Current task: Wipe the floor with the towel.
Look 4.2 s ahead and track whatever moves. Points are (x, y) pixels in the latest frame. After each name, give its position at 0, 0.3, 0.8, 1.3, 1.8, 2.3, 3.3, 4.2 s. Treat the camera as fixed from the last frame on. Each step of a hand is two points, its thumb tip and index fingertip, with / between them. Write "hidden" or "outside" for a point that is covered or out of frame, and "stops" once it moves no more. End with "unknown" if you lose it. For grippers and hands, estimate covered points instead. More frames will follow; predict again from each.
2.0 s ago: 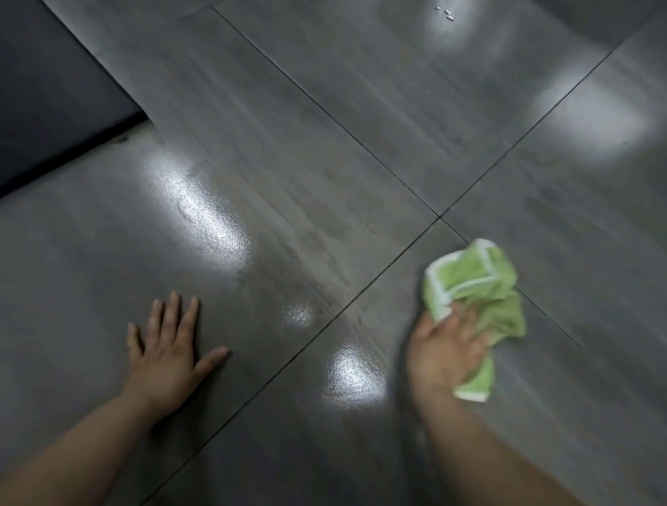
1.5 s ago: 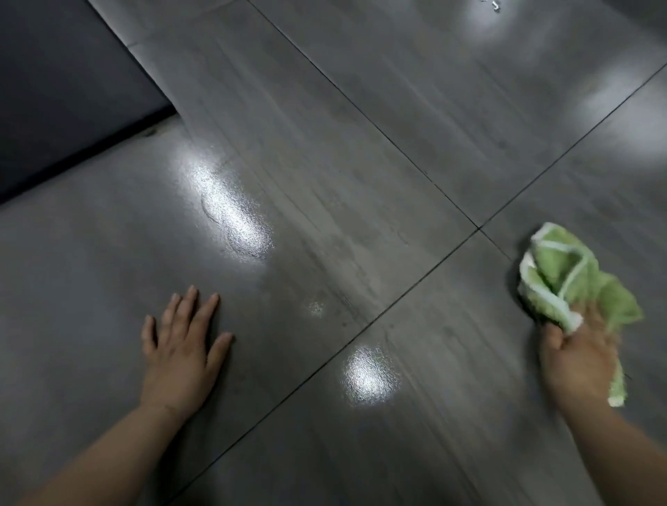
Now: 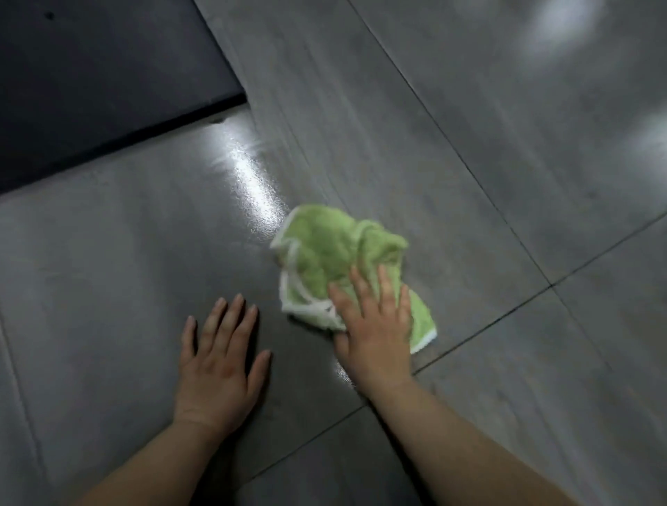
green towel with white trim: (346, 271) (610, 329) (507, 406) outside outside outside outside outside
left hand: (267, 332)/(252, 311) (271, 345)/(250, 314) (280, 362)/(256, 294) (436, 413)/(400, 361) outside outside outside outside
right hand: (341, 325)/(338, 279) (570, 361)/(588, 337) (520, 463)/(505, 409) outside outside outside outside outside

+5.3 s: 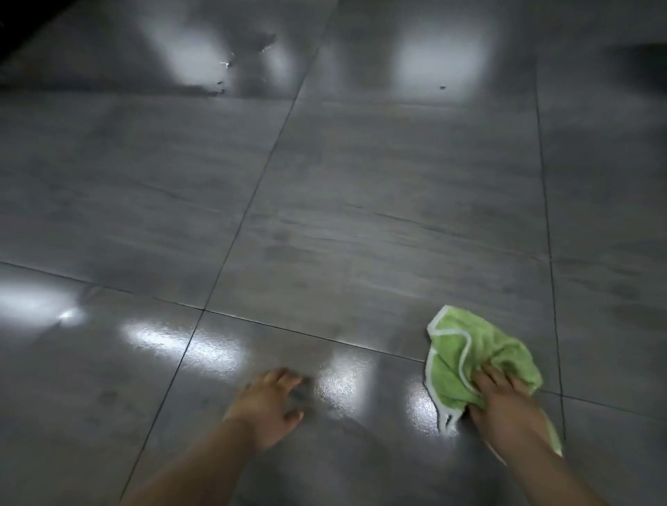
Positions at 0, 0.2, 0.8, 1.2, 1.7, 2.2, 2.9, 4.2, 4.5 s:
green towel with white trim: (483, 370) (463, 376) (309, 203) (226, 149) (120, 238) (140, 256) (152, 320) outside outside
left hand: (307, 399)/(308, 359) (266, 361)/(267, 332) (141, 252)/(148, 229) (78, 259)/(56, 256) (63, 261)/(75, 276) (63, 264)/(55, 265) (79, 269)/(62, 268) outside outside
right hand: (461, 397)/(466, 359) (446, 407)/(457, 371) (316, 242)/(305, 208) (222, 160)/(228, 149) (103, 250)/(113, 253) (117, 275)/(139, 271) (148, 330)/(149, 325) outside outside

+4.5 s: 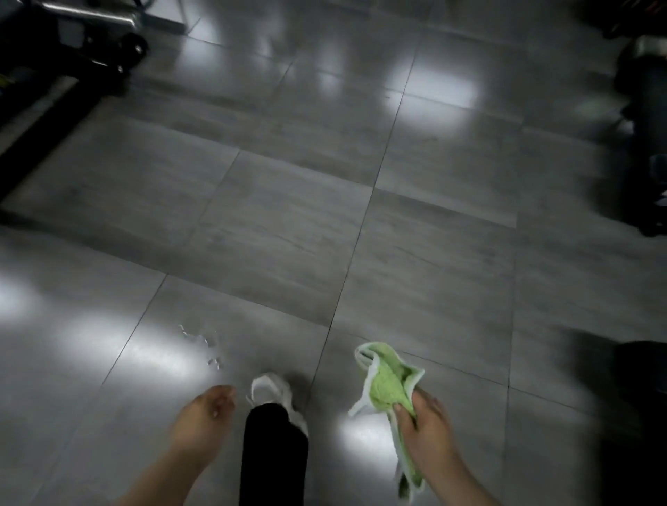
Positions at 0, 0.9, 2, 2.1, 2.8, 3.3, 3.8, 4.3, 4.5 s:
green towel with white trim: (392, 399) (250, 263) (146, 335) (157, 296) (178, 283) (214, 281) (198, 384) (200, 320) (200, 369)
left hand: (230, 397)/(233, 389) (199, 328)/(199, 328) (151, 384)/(152, 389) (152, 384)/(151, 390) (160, 388)/(157, 395) (157, 385)/(142, 390) (194, 425)/(163, 439) (193, 426)/(171, 429) (210, 434)/(189, 434)
right hand: (395, 401)/(397, 398) (253, 269)/(258, 267) (158, 339)/(149, 335) (165, 311)/(157, 299) (174, 299)/(186, 288) (221, 296)/(226, 285) (207, 402)/(201, 401) (195, 343)/(195, 328) (215, 378)/(193, 381)

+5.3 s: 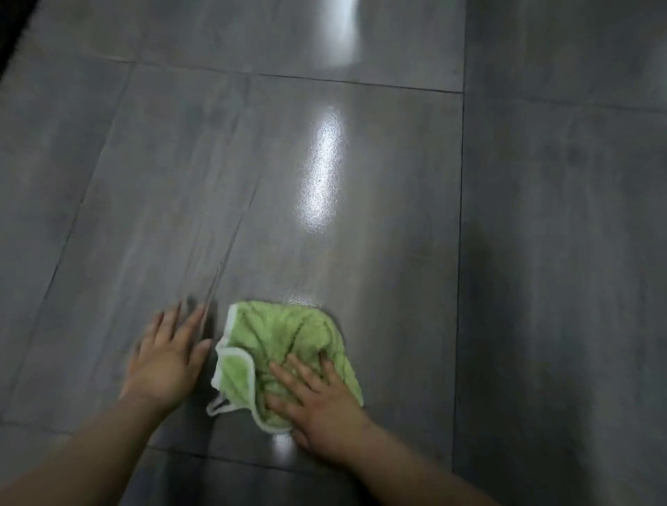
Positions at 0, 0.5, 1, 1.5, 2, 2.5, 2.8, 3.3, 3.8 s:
green towel with white trim: (285, 358) (320, 365) (456, 276) (533, 276) outside (554, 170) outside (577, 170) (569, 125)
left hand: (208, 333)/(197, 295) (228, 332)/(227, 296) (234, 329)/(229, 294) (298, 312)/(300, 289) (492, 256)/(468, 224) (478, 217)/(458, 196) (496, 203)/(463, 198) (472, 219)/(459, 197) (488, 200)/(468, 191)
right hand: (292, 446)/(276, 404) (302, 444)/(299, 403) (410, 308)/(430, 281) (505, 320)/(509, 288) (635, 461)/(660, 431) (516, 199)/(524, 169) outside (556, 207)/(564, 175) (524, 142)/(542, 116)

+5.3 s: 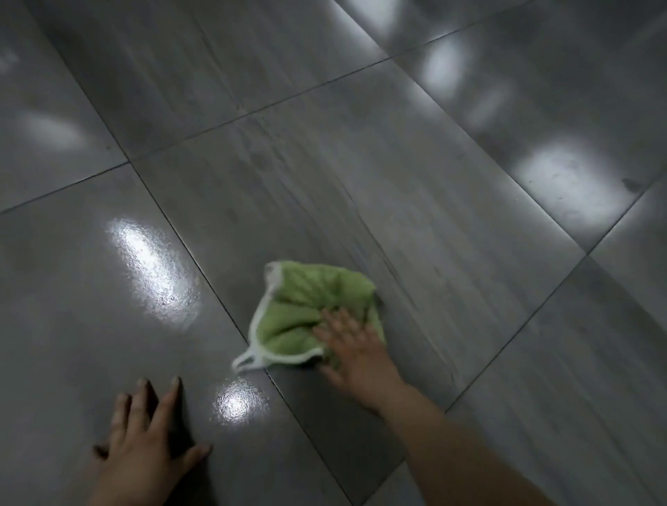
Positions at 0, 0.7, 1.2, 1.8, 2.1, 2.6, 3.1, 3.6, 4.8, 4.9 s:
green towel with white trim: (313, 313) (427, 359) (306, 410) (405, 355) (381, 333) (420, 242) (154, 173) (77, 192) (383, 311) (329, 345)
left hand: (223, 440)/(168, 368) (209, 433)/(168, 370) (200, 438)/(167, 376) (207, 411)/(172, 365) (189, 370)/(160, 334) (174, 316)/(154, 303) (160, 305)/(149, 297) (159, 307)/(152, 300) (194, 324)/(166, 288) (249, 347)/(222, 318)
right hand: (319, 354)/(323, 330) (401, 392)/(413, 375) (300, 467)/(288, 426) (345, 405)/(369, 360) (323, 385)/(323, 344) (378, 251)/(400, 237) (158, 211)/(131, 186) (70, 249)/(36, 221) (329, 368)/(337, 331) (297, 435)/(293, 386)

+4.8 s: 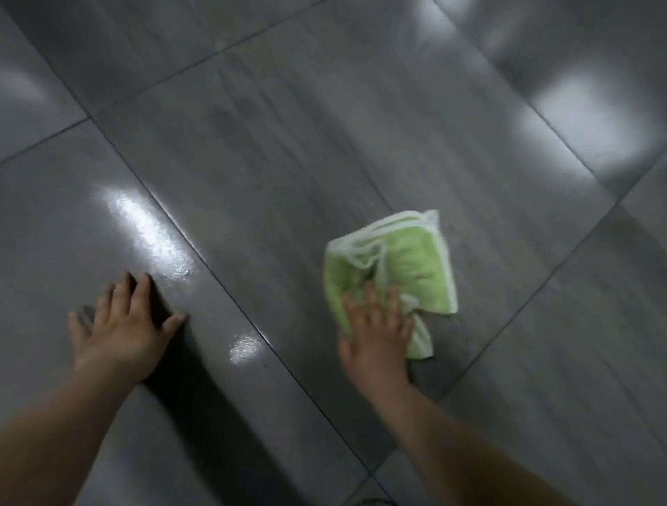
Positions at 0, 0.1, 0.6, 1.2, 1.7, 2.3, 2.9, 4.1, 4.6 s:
green towel with white trim: (391, 276) (333, 315) (537, 476) outside outside outside (596, 438) (519, 240) (406, 330)
left hand: (185, 303)/(149, 265) (247, 325)/(216, 293) (411, 413)/(418, 358) (507, 425)/(514, 372) (496, 421)/(511, 361) (562, 454)/(529, 376) (488, 370)/(496, 285) (327, 239)/(304, 220) (324, 243)/(313, 207)
right hand: (335, 339)/(341, 300) (305, 407)/(298, 359) outside outside outside outside (542, 483)/(576, 419) (480, 241)/(502, 229) (384, 366)/(373, 337)

